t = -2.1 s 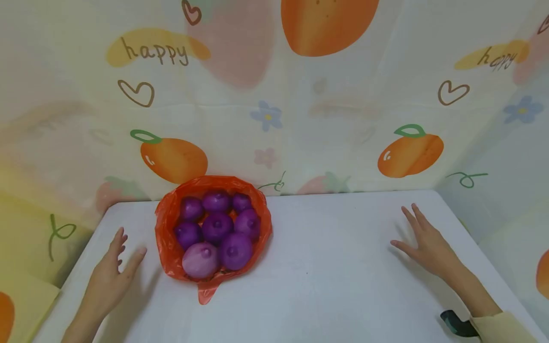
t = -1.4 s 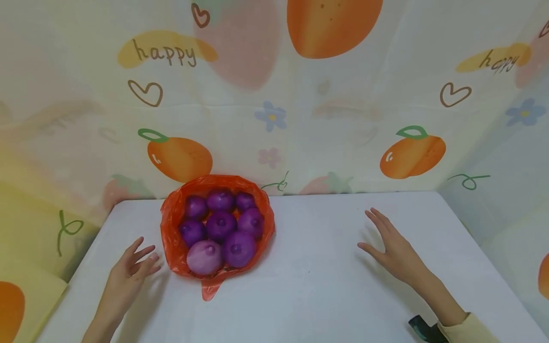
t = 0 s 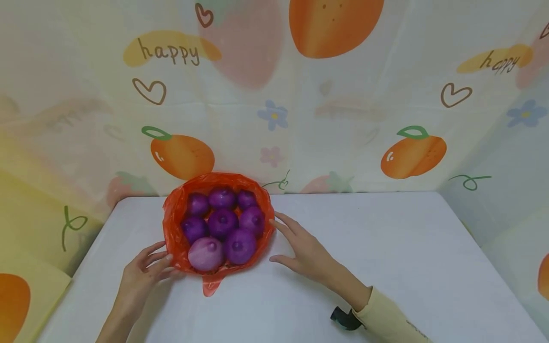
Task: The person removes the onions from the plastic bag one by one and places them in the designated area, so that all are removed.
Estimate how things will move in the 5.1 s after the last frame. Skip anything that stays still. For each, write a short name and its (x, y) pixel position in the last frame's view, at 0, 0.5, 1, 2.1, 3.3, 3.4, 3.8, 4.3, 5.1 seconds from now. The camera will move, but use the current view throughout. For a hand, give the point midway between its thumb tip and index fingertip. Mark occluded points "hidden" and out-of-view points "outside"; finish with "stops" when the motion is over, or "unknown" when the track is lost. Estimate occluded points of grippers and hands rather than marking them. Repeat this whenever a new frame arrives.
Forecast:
purple onion: (240, 246) (240, 246) (236, 248) (274, 196) (292, 197) stops
right hand: (266, 239) (231, 243) (229, 248) (267, 196) (287, 194) (287, 193) (284, 190) (253, 204) (214, 244)

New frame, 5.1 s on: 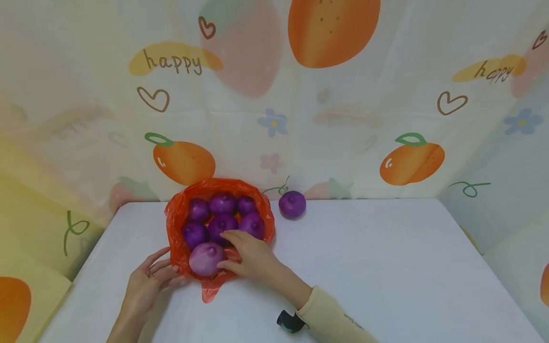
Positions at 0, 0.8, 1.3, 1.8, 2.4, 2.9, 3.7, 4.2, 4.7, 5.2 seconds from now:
pale purple onion: (207, 259) (206, 259) (204, 259) (203, 258) (200, 259) (201, 257) (205, 259) (207, 254) (242, 227) (293, 205)
right hand: (214, 249) (204, 259) (203, 259) (205, 254) (197, 258) (198, 255) (199, 259) (202, 252) (235, 226) (286, 205)

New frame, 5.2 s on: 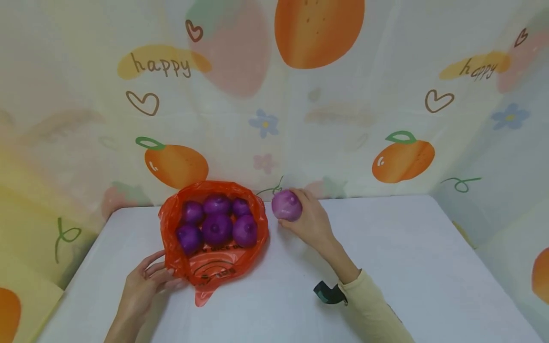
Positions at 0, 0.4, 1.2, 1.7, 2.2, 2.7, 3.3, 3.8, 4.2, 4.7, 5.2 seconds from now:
pale purple onion: (287, 206) (310, 200) (317, 203) stops
purple onion: (245, 231) (245, 231) (245, 231) (245, 231) (245, 231) (239, 232) (243, 231) (239, 230) (238, 228) (257, 216) (294, 203)
right hand: (279, 205) (303, 199) (310, 201) (307, 200) (252, 211) (227, 230) (239, 230) (233, 230) (230, 229) (251, 217) (285, 203)

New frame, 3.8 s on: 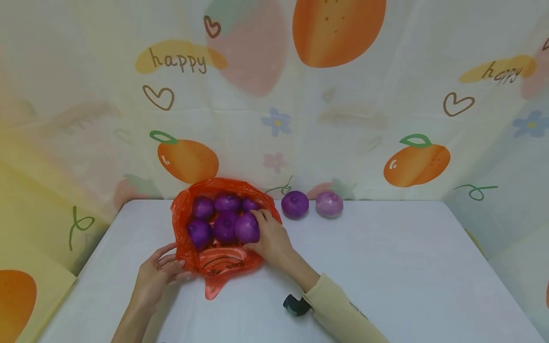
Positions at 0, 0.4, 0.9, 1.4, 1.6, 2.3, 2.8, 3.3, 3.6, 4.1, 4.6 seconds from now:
purple onion: (248, 228) (247, 225) (267, 214) (304, 203) (318, 199) (354, 196) (360, 200) (364, 195) (359, 200) stops
right hand: (242, 227) (240, 226) (261, 215) (295, 203) (309, 200) (347, 196) (354, 199) (358, 193) (355, 198) (353, 200) (338, 188)

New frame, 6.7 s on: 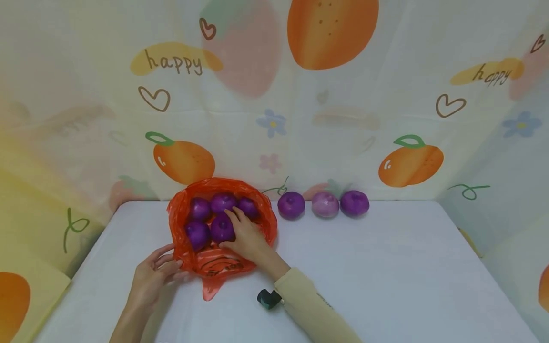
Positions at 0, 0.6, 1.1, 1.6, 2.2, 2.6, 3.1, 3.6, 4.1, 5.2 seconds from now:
dark purple onion: (223, 229) (221, 231) (226, 226) (239, 223) (271, 206) (296, 201) (323, 198) (343, 197) (365, 195) (381, 201)
right hand: (218, 226) (215, 229) (218, 225) (232, 223) (263, 206) (288, 200) (314, 197) (334, 197) (356, 193) (372, 200)

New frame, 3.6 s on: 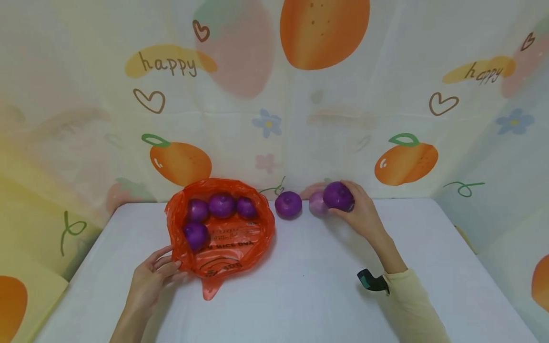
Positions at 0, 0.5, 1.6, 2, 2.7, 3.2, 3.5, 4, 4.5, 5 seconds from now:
dark purple onion: (338, 196) (360, 194) (377, 199) stops
right hand: (330, 196) (352, 192) (369, 198) (370, 198) (359, 190) (330, 190) (311, 191) (270, 193) (234, 206) (202, 228)

